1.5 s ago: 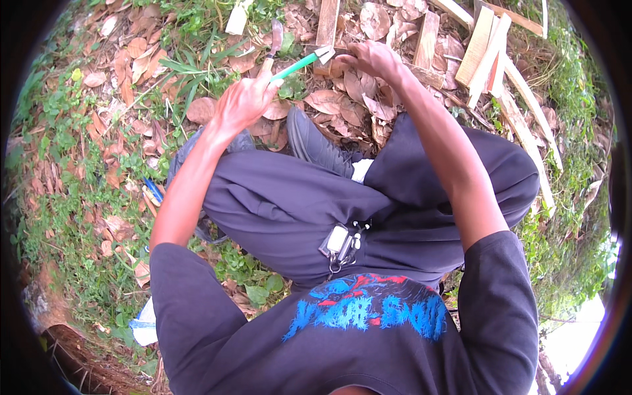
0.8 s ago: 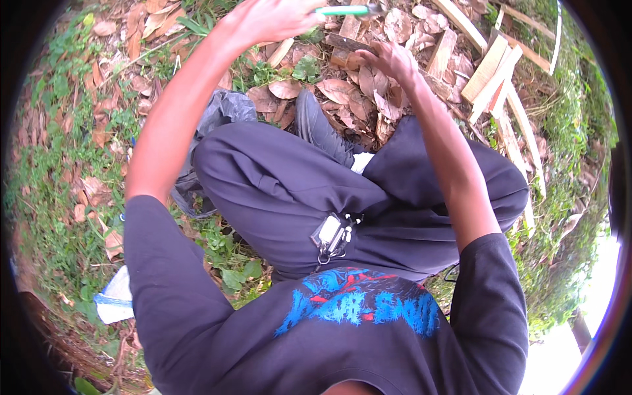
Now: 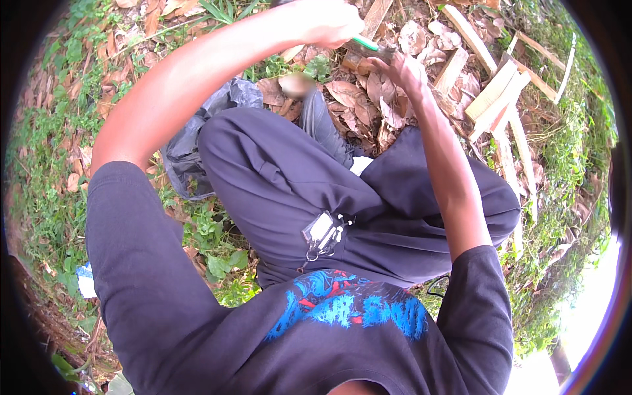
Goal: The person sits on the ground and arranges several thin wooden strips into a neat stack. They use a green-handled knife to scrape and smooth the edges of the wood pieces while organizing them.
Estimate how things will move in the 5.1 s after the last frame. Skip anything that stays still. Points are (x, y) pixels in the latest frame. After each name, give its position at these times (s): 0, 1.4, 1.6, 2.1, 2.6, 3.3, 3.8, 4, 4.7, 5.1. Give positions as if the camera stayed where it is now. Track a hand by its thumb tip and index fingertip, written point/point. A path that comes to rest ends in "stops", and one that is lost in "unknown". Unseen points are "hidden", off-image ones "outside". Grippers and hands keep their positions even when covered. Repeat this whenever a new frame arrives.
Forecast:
green-handled claw hammer: (365, 43) (332, 41) (328, 38) (326, 31) (316, 22) (338, 50) (334, 41) (334, 39) (328, 25) (329, 33)
left hand: (354, 33)/(346, 30) (307, 51)/(312, 37) (306, 51)/(311, 36) (300, 45)/(303, 32) (297, 38)/(300, 28) (310, 57)/(314, 44) (308, 50)/(312, 39) (308, 47)/(313, 35) (310, 43)/(313, 30) (304, 45)/(304, 37)
right hand: (384, 64)/(377, 50) (372, 63)/(397, 72) (373, 63)/(398, 69) (372, 62)/(399, 73) (379, 55)/(404, 67) (373, 63)/(399, 72) stops

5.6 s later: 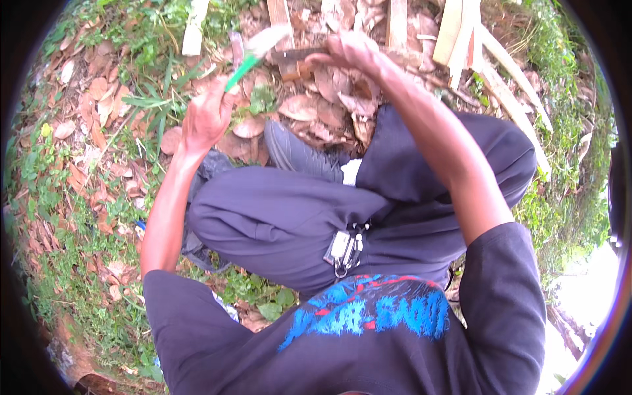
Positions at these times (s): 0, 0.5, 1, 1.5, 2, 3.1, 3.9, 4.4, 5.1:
green-handled claw hammer: (244, 67) (240, 74) (241, 75) (251, 75) (253, 84) (241, 86) (239, 79) (205, 113) (208, 118)
dark weathered wooden strip: (346, 55) (346, 54) (347, 55) (345, 53) (343, 53) (346, 53) (344, 53) (340, 50) (331, 60)
left hand: (233, 93)/(231, 74) (236, 95)/(233, 82) (233, 101)/(231, 88) (233, 96)/(231, 84) (238, 102)/(235, 89) (231, 98)/(229, 86) (234, 99)/(228, 96) (200, 128)/(190, 130) (287, 74)/(264, 68)
right hand: (310, 59)/(342, 52) (309, 60)/(342, 51) (307, 58)/(340, 53) (307, 60)/(339, 55) (306, 58)/(340, 52) (307, 61)/(340, 54) (307, 60)/(340, 54) (318, 58)/(325, 34) (320, 70)/(325, 51)

